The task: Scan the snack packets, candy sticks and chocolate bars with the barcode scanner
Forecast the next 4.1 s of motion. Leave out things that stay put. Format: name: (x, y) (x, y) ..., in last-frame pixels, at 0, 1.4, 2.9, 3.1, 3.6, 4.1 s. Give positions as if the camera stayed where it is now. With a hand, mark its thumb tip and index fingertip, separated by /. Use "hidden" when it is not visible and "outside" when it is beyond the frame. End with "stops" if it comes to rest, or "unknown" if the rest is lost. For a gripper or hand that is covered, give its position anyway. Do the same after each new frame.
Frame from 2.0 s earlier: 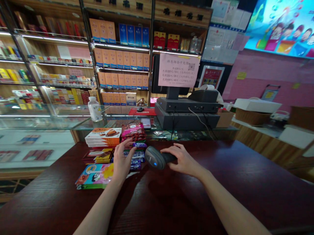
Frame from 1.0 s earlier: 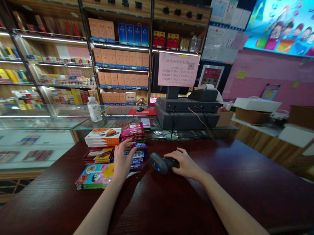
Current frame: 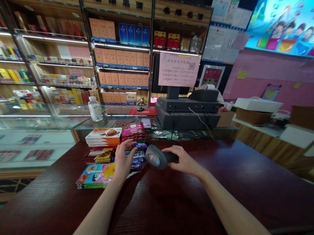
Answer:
dark gray barcode scanner: (159, 157) (173, 171) stops
purple candy stick: (140, 146) (141, 146) (132, 160) stops
left hand: (136, 148)/(132, 141) (136, 146)/(136, 143) (125, 163)/(129, 160) stops
right hand: (169, 163)/(162, 154) (158, 153)/(153, 145) (140, 162)/(139, 159) stops

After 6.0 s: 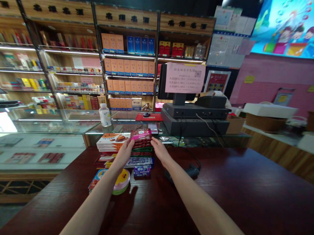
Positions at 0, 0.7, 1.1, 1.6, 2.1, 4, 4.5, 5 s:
left hand: (135, 139)/(135, 137) (136, 137)/(138, 138) (127, 139)/(128, 138) (105, 141)/(106, 139) (114, 145)/(116, 143) unknown
right hand: (151, 140)/(150, 136) (150, 143)/(150, 138) (152, 143)/(152, 138) (152, 146)/(150, 141) (160, 151)/(155, 145) (166, 137)/(160, 133) (159, 131)/(155, 129) (166, 145)/(157, 140)

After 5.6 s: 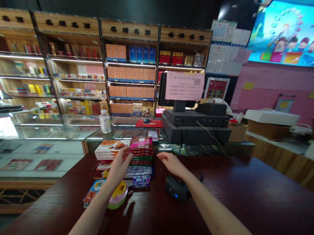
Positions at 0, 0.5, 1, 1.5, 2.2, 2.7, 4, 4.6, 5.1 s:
pink hazelnut chocolate bar: (141, 141) (141, 141) (141, 141) (142, 142) (147, 145) (167, 153) (170, 155) (171, 158) (167, 160)
left hand: (133, 153)/(132, 148) (129, 149)/(129, 142) (135, 147)/(133, 141) (130, 145)/(131, 141) (134, 145)/(133, 144) (154, 156)/(156, 150) (156, 166)/(161, 152) (157, 166)/(159, 155) (156, 160)/(152, 163)
right hand: (163, 159)/(156, 156) (159, 154)/(154, 148) (149, 147)/(146, 144) (151, 143)/(150, 143) (159, 144)/(158, 145) (181, 154)/(181, 156) (188, 160)/(181, 155) (187, 162)/(181, 155) (180, 162)/(182, 167)

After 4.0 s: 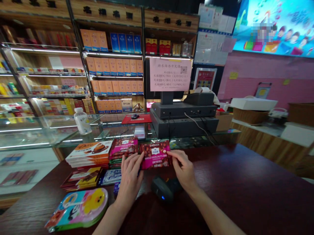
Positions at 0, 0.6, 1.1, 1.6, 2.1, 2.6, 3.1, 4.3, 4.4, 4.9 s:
dark gray barcode scanner: (165, 189) (165, 189) (165, 189) (165, 189) (165, 189) (165, 189) (165, 189) (165, 172) stops
pink hazelnut chocolate bar: (155, 154) (156, 158) (152, 160) (156, 160) (154, 162) (151, 164) (150, 163) (137, 156) stops
left hand: (139, 168)/(144, 153) (140, 168)/(143, 156) (138, 162)/(135, 165) (148, 170)/(142, 158) (145, 170)/(138, 148) (140, 171)/(140, 151) (140, 173)/(141, 151) (129, 167)/(129, 148) stops
right hand: (174, 157)/(167, 153) (173, 160)/(166, 153) (165, 161)/(168, 166) (168, 156)/(169, 161) (166, 157)/(167, 162) (163, 161)/(164, 165) (165, 157)/(162, 158) (172, 181)/(166, 165) (171, 182)/(165, 166) (171, 182)/(166, 168)

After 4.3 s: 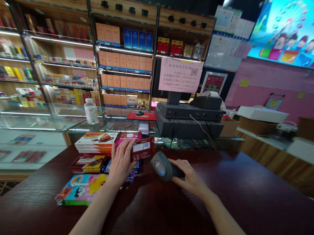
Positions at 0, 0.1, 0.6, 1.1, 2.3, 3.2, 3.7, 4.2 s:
dark gray barcode scanner: (166, 168) (166, 167) (165, 168) (157, 185) (151, 190) stops
pink hazelnut chocolate bar: (141, 149) (141, 149) (142, 148) (142, 149) (145, 150) (157, 156) (169, 156) (183, 157)
left hand: (132, 159)/(134, 140) (132, 159)/(134, 140) (132, 159)/(135, 141) (133, 158)/(135, 140) (135, 159)/(137, 140) (142, 161)/(141, 141) (150, 156)/(151, 156) (162, 154)/(165, 153)
right hand: (171, 177)/(167, 161) (171, 178)/(167, 162) (170, 178)/(167, 164) (164, 195)/(157, 173) (166, 168)/(162, 162) (169, 159)/(167, 160) (178, 155)/(175, 155) (193, 156)/(187, 152)

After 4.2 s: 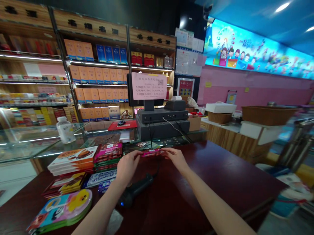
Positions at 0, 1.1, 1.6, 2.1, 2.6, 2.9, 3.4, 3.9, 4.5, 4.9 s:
pink hazelnut chocolate bar: (152, 153) (170, 153) (173, 153) (174, 153) (171, 153) (170, 153) (171, 152) (174, 152) stops
right hand: (164, 151)/(161, 149) (178, 151)/(173, 146) unknown

